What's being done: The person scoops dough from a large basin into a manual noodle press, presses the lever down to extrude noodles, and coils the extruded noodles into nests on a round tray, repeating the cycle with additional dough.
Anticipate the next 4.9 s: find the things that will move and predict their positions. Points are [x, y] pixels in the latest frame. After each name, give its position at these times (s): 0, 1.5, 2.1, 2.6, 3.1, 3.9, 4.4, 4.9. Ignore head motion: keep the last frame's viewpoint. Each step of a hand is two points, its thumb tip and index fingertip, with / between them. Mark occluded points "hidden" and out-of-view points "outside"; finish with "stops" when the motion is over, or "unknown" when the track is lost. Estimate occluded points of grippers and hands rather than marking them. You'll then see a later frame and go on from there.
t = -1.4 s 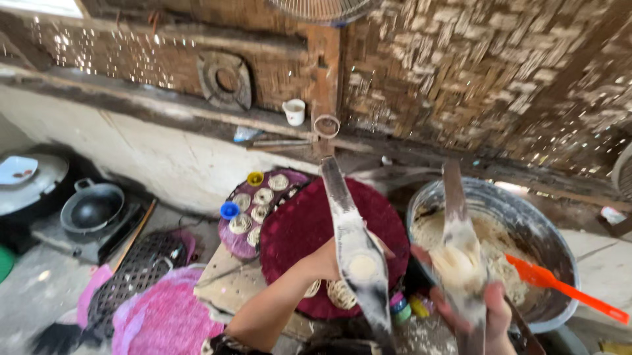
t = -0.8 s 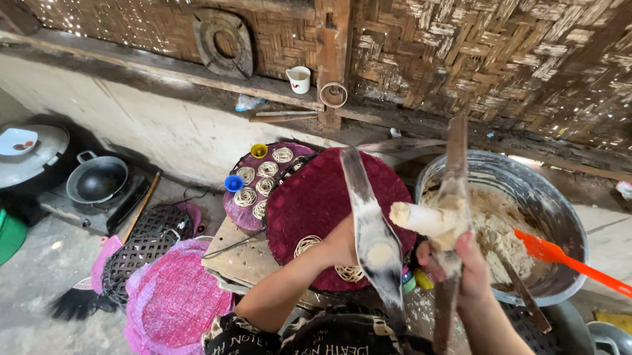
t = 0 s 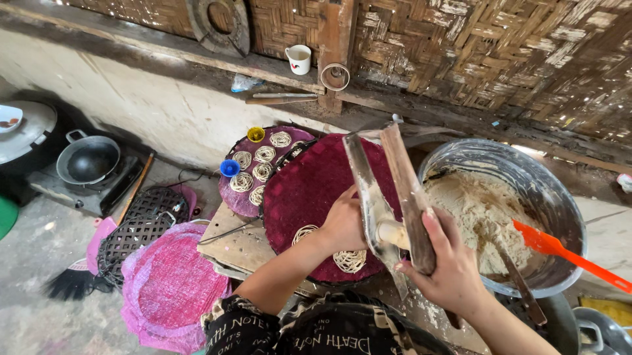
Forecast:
noodle press barrel with wooden handles: [378, 222] [409, 237] [400, 227] [404, 245] [387, 226] [358, 224] [357, 232] [366, 215]
wooden noodle press plunger: [410, 212] [443, 226] [434, 228] [438, 254] [416, 214] [381, 212] [375, 222] [391, 206]
left hand: [386, 236]/[385, 218] [360, 140]/[373, 145] [342, 121]/[355, 136] [365, 149]/[374, 162] [329, 122]/[364, 108] [281, 125]/[311, 115] [281, 138]/[309, 129] [295, 114]/[330, 108]
right hand: [402, 263]/[429, 210] [491, 286]/[461, 265] [485, 298]/[469, 278] [480, 319]/[468, 304] [468, 270]/[430, 271] [435, 257]/[421, 266] [423, 269]/[413, 267] [444, 254]/[426, 255]

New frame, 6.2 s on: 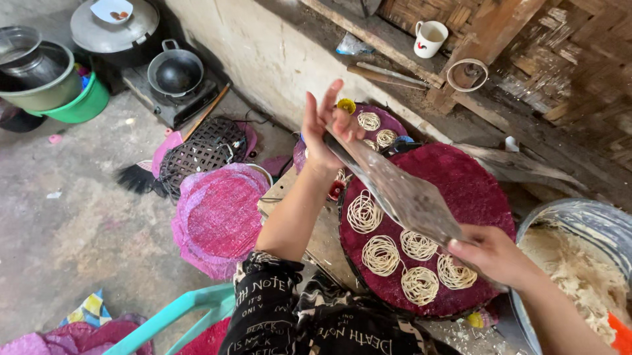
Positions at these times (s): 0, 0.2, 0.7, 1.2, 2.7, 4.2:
noodle press barrel with wooden handles: [387, 207] [368, 211] [400, 218] [408, 208] [422, 210] [460, 225]
wooden noodle press plunger: [415, 201] [394, 204] [427, 212] [432, 198] [446, 207] [486, 222]
left hand: [306, 95]/[340, 81] [287, 96]/[323, 83] [333, 98]/[370, 88] [353, 83]/[391, 74] [367, 91]/[409, 91] [363, 200]/[385, 178]
right hand: [452, 246]/[448, 250] [429, 250]/[430, 258] [474, 261]/[447, 259] [468, 233]/[458, 259] [471, 269]/[467, 256] [503, 291]/[481, 291]

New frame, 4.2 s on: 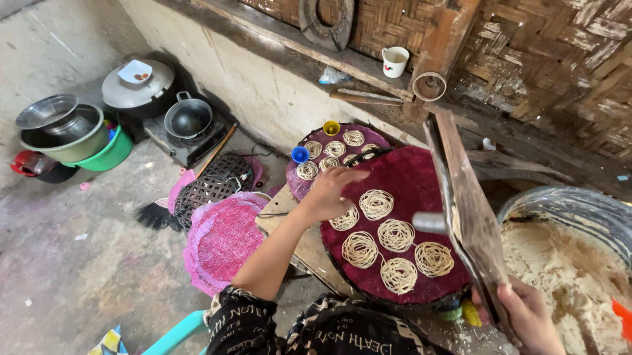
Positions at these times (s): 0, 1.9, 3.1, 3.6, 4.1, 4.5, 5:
noodle press barrel with wooden handles: [449, 223] [362, 178] [358, 196] [375, 202] [365, 211] [431, 229] [534, 286]
wooden noodle press plunger: [474, 217] [408, 155] [463, 242] [477, 250] [466, 255] [467, 283] [494, 301]
wooden dough spatula: [587, 337] hidden outside [604, 278] [562, 251] outside outside
left hand: [349, 205]/[367, 182] [403, 196]/[401, 154] [397, 224]/[398, 199] [412, 230]/[414, 203] [404, 240]/[402, 214] [443, 251]/[450, 228] [526, 282]/[537, 267]

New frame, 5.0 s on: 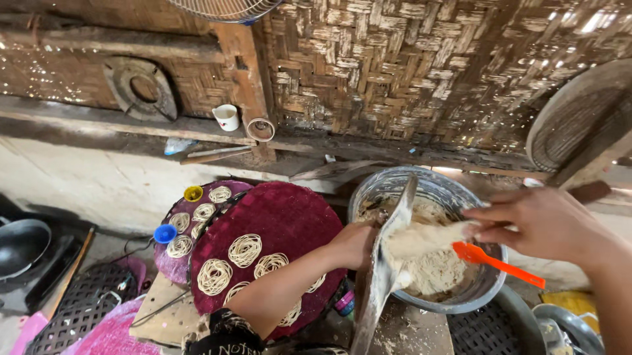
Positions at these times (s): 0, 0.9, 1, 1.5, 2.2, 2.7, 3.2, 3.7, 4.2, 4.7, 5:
noodle press barrel with wooden handles: [388, 258] [394, 238] [394, 240] [361, 211] [385, 232] [376, 229] [371, 233] [387, 232] [373, 226] [380, 225] [386, 224]
wooden noodle press plunger: [370, 286] [371, 276] [370, 280] [380, 266] [394, 268] [383, 270] [376, 271] [373, 278] [382, 271] [392, 281] [395, 281]
wooden dough spatula: [474, 227] [486, 228] [473, 233] [453, 231] [477, 232] [470, 224] [465, 235] [464, 219] [459, 231] [423, 251] [440, 233]
left hand: [382, 259]/[385, 243] [388, 241]/[387, 228] [387, 242]/[386, 228] [381, 219]/[391, 200] [378, 235]/[378, 225] [376, 233]/[375, 220] [371, 232]/[365, 223] [382, 238]/[377, 227] [373, 225]/[368, 217] [387, 227]/[378, 210] [387, 224]/[381, 207]
right hand: [484, 240]/[470, 217] [447, 238]/[440, 223] [444, 241]/[435, 233] [461, 240]/[468, 227] [425, 238]/[417, 223] [477, 231]/[483, 219] [462, 248]/[454, 231] [474, 228]/[476, 216] [464, 243]/[446, 229] [433, 260]/[435, 253] [442, 247]/[454, 243]

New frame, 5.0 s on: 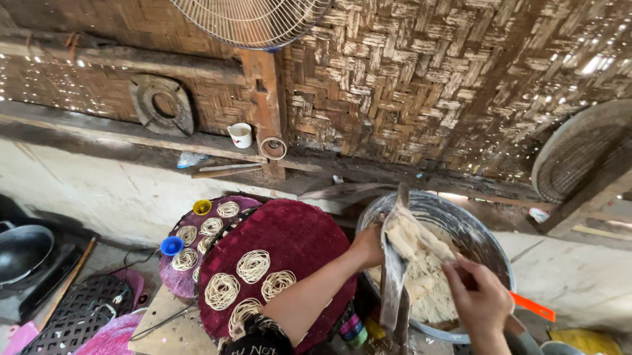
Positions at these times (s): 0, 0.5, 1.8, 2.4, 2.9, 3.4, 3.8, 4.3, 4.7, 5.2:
noodle press barrel with wooden handles: [395, 248] [405, 248] [306, 196] [338, 204] [311, 198] [278, 199] [356, 266] [81, 297] outside outside
wooden noodle press plunger: [403, 308] [391, 292] [357, 275] [372, 285] [338, 290] [367, 245] [394, 232] [216, 240] [108, 317] [139, 303]
wooden dough spatula: [449, 260] [453, 259] [454, 276] [434, 262] [401, 279] [422, 308] [416, 306] [438, 313] stops
left hand: [396, 248]/[389, 231] [399, 246]/[397, 235] [327, 225]/[334, 210] [348, 239]/[360, 213] [306, 227]/[314, 220] [312, 209]/[311, 202] [365, 257]/[360, 237] [133, 286]/[114, 271] outside outside
right hand: [452, 275]/[463, 271] [447, 265]/[458, 263] [462, 289]/[469, 291] [442, 268]/[448, 255] [406, 288]/[409, 275] [430, 325]/[432, 317] [425, 320]/[426, 312] [399, 283]/[399, 275] [354, 260]/[352, 263] [349, 330]/[343, 337]

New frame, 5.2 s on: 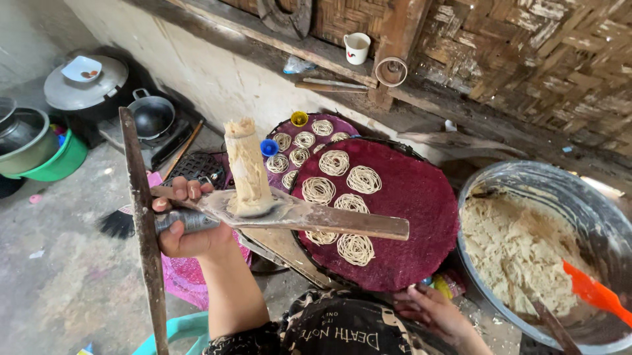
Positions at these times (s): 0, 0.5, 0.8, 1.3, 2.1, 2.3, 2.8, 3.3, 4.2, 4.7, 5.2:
noodle press barrel with wooden handles: [151, 223] [162, 220] [160, 223] [173, 212] [180, 211] [179, 212] [181, 211] [249, 172] [296, 168] [372, 220] [379, 228]
wooden noodle press plunger: [254, 197] [267, 197] [266, 198] [281, 191] [288, 192] [288, 192] [290, 194] [369, 196] [417, 224] [489, 232] [427, 230]
left hand: [179, 227]/[166, 209] [189, 224]/[178, 205] [190, 225]/[177, 205] [202, 214]/[189, 192] [208, 214]/[197, 192] [208, 214]/[197, 192] [212, 211]/[200, 189] [288, 186]/[278, 159] [328, 186]/[322, 154] [383, 240]/[397, 209] [376, 246]/[381, 224]
right hand: [418, 282]/[409, 284] [438, 242]/[436, 244] [420, 269]/[414, 269] [455, 251]/[453, 250] [447, 234]/[449, 230] [447, 231]/[451, 230] [504, 237]/[507, 234] [519, 247]/[536, 237] [503, 224]/[447, 219] [480, 275]/[526, 198] [411, 284]/[441, 237]

